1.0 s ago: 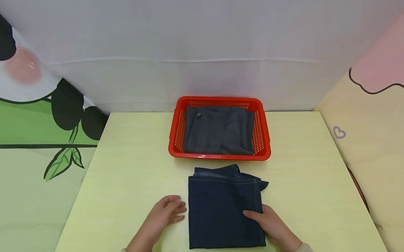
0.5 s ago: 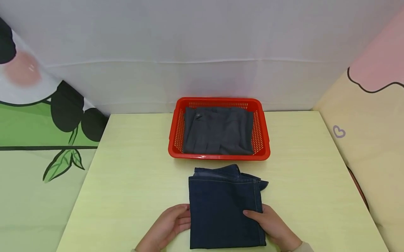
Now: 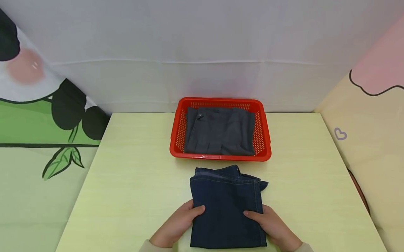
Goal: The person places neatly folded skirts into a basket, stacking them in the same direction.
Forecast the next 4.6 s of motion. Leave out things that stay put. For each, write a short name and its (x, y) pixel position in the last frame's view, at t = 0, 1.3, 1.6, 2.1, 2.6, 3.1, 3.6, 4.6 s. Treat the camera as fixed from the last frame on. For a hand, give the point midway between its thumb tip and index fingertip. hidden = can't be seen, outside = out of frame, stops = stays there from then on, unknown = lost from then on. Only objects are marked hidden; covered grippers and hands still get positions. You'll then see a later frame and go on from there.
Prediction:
folded dark blue denim skirt: (227, 209) (227, 210) (228, 210) (225, 165) (220, 128) stops
left hand: (201, 201) (204, 207) (201, 205) (200, 162) (195, 124) (190, 130) (191, 134) (187, 126)

